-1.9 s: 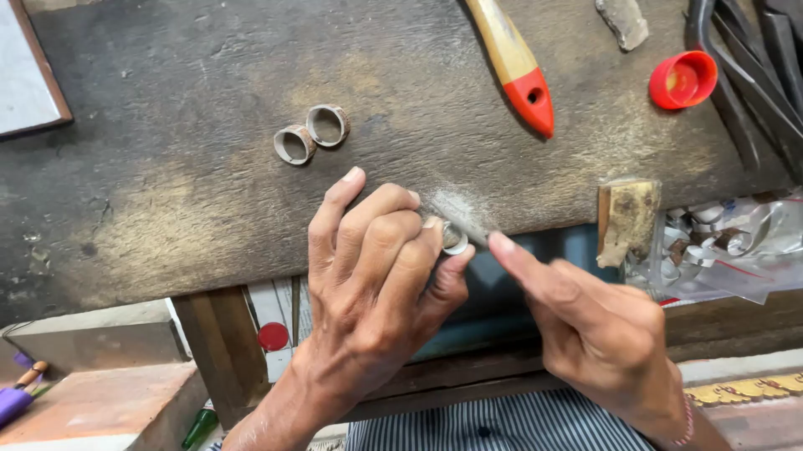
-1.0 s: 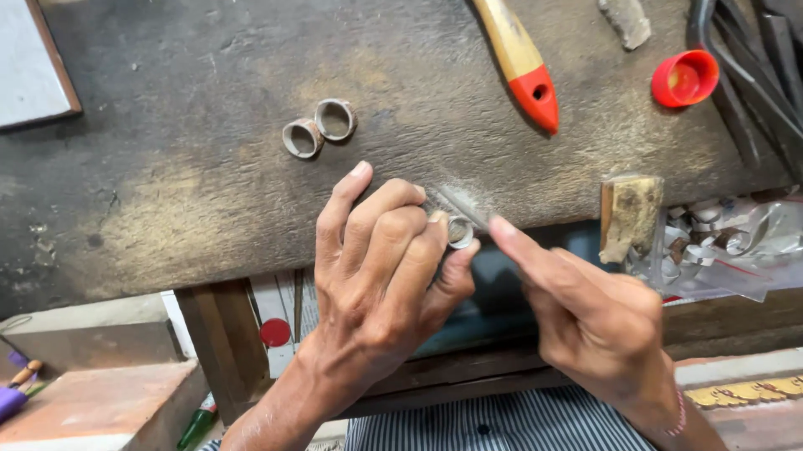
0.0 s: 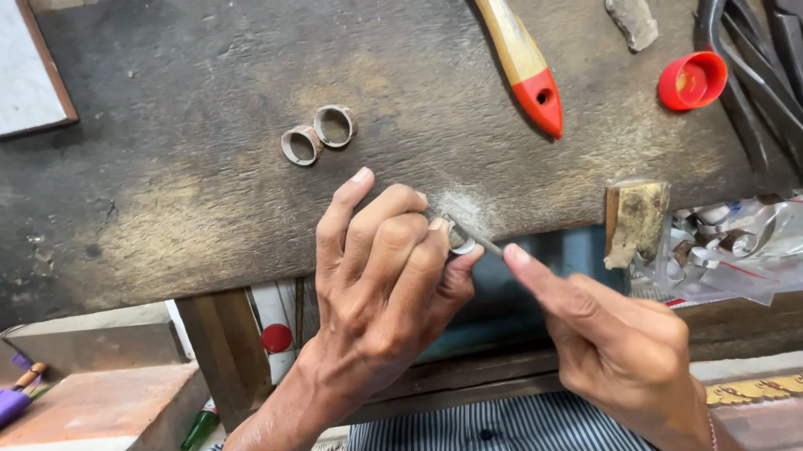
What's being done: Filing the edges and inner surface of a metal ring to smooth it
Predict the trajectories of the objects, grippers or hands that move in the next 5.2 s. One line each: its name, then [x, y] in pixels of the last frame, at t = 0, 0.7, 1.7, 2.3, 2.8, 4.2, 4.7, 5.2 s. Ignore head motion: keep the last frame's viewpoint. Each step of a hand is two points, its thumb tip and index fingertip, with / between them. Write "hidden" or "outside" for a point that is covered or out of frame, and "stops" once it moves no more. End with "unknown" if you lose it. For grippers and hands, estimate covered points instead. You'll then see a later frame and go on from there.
silver ring with patterned band: [459, 238] [460, 239] [519, 279] [515, 280] [511, 283] stops
small metal file with red handle: [482, 241] [472, 201] [561, 271] [556, 261] [555, 257] [530, 255] stops
left hand: [468, 251]/[445, 241] [470, 254]/[444, 241] [509, 311]/[524, 260] [517, 317]/[521, 259] [517, 316]/[516, 266] [528, 330]/[493, 292] [526, 329]/[490, 291] [523, 328]/[500, 293]
right hand: [549, 292]/[518, 258] [526, 265]/[505, 221] [536, 294]/[542, 282] [540, 290]/[541, 279] [541, 286]/[542, 273] [536, 284]/[531, 268] stops

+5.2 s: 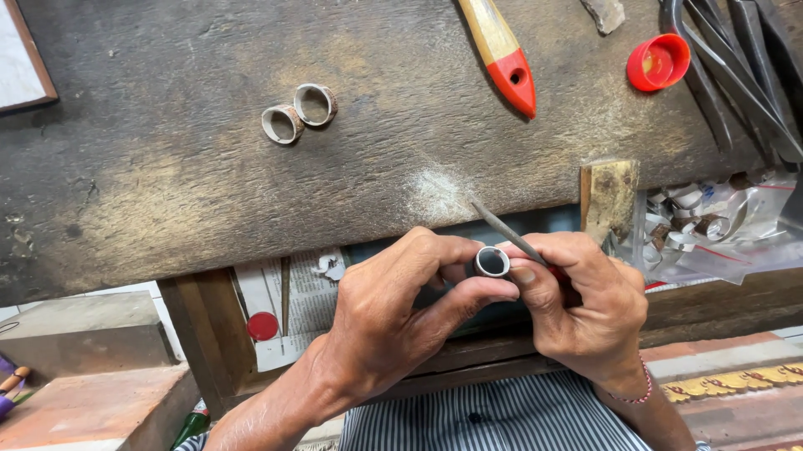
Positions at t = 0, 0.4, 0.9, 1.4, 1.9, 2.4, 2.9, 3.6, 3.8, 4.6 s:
small metal file with red handle: [511, 234] [517, 255] [521, 231] [521, 229] [519, 229] [518, 233] [523, 239] [522, 237] [524, 238] [533, 238]
left hand: [502, 296]/[479, 263] [498, 286]/[474, 264] [470, 264]/[475, 253] [472, 271]/[477, 257] [471, 269]/[476, 256] [473, 268]/[475, 254] [462, 264]/[479, 231] [467, 265]/[484, 238] stops

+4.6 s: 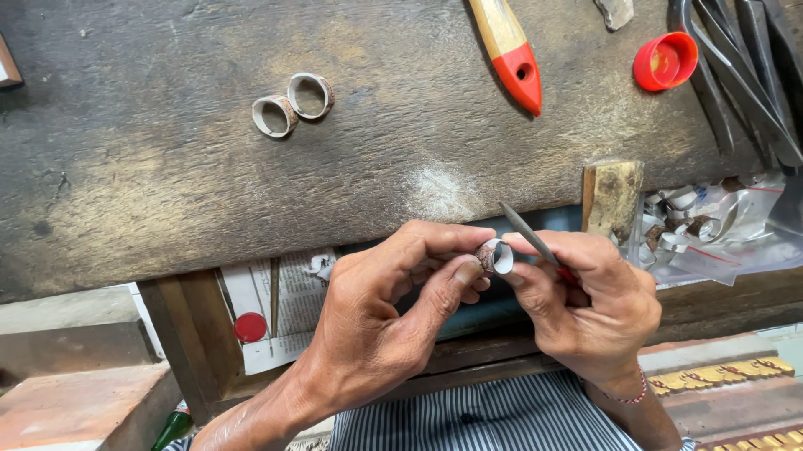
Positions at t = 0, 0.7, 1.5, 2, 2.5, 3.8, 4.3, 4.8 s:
small metal file with red handle: [533, 239] [534, 248] [524, 260] [483, 278] [480, 280] [492, 276] [492, 271] [507, 272]
left hand: [470, 269]/[486, 238] [483, 288]/[493, 226] [492, 292]/[489, 232] [474, 280]/[491, 246] [476, 282]/[492, 245] [485, 286]/[492, 236] [484, 290]/[490, 236] [487, 293]/[497, 241]
right hand: [516, 264]/[526, 242] [510, 275]/[534, 251] [509, 277]/[531, 260] [501, 291]/[502, 269] [503, 292]/[504, 271] [512, 292]/[511, 267] [513, 286]/[514, 266] [515, 284]/[518, 266]

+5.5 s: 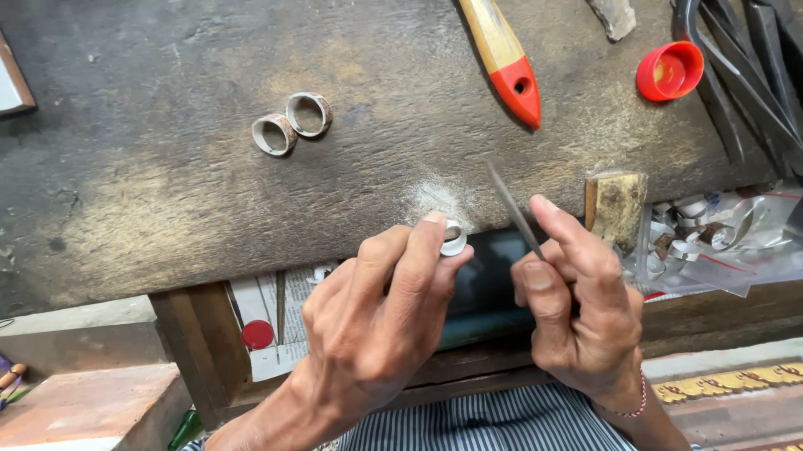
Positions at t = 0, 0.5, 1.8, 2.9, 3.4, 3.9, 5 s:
small metal file with red handle: [518, 218] [479, 221] [469, 226] [487, 212] [478, 217] [472, 229] [477, 210]
right hand: [537, 268]/[554, 207] [524, 285]/[515, 236] [523, 283]/[496, 243] [544, 271]/[525, 235] [533, 280]/[516, 241] [532, 287]/[505, 250] [519, 274]/[501, 225]

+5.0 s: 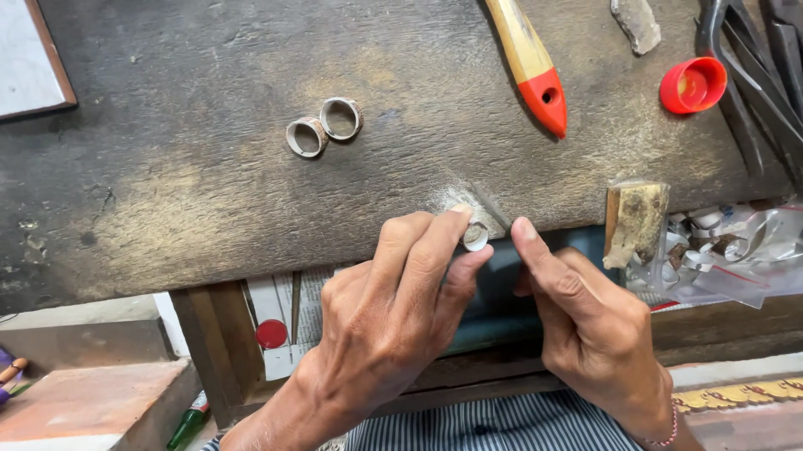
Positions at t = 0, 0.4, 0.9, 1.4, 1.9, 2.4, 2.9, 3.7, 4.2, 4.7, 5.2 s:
small metal file with red handle: [496, 215] [490, 229] [479, 218] [486, 231] [473, 209] [489, 231] [475, 212] [492, 226] [496, 228] [487, 228] [489, 232]
left hand: [483, 253]/[462, 218] [487, 253]/[475, 239] [493, 244]/[462, 217] [488, 248]/[460, 221] [490, 248]/[464, 222] [495, 246]/[462, 221] [495, 242]/[463, 224] [494, 250]/[464, 220] [498, 245]/[466, 220] [486, 249]/[459, 221] [487, 250]/[460, 222]
right hand: [536, 279]/[520, 230] [537, 296]/[521, 250] [521, 276]/[504, 237] [529, 294]/[514, 253] [523, 273]/[504, 230] [534, 298]/[518, 256] [526, 281]/[508, 239] [540, 295]/[525, 254] [550, 293]/[529, 251] [540, 295]/[523, 254] [538, 295]/[523, 255]

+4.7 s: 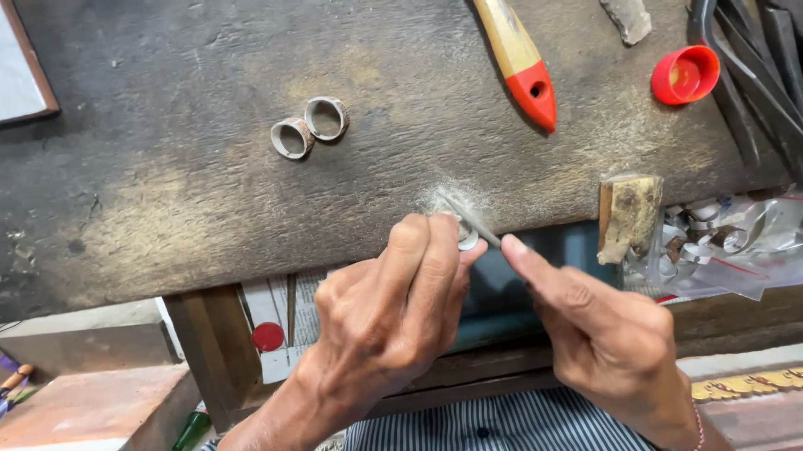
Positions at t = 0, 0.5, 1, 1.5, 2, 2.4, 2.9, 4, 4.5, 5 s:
small metal file with red handle: [479, 227] [482, 231] [472, 218] [458, 208] [453, 205] [493, 216] [475, 222] [472, 224] [466, 214] [472, 215]
left hand: [477, 250]/[449, 221] [477, 250]/[450, 222] [477, 244]/[451, 223] [481, 244]/[452, 225] [476, 251]/[452, 229] [471, 245]/[449, 206] [475, 241]/[445, 212] [479, 241]/[455, 229] [476, 239]/[461, 236] [484, 236]/[455, 215]
right hand: [534, 294]/[516, 253] [532, 294]/[516, 254] [524, 278]/[503, 241] [523, 275]/[496, 231] [526, 267]/[495, 225] [535, 285]/[523, 247] [519, 292]/[504, 250] [527, 294]/[509, 251] [524, 280]/[503, 236] [528, 282]/[509, 233]

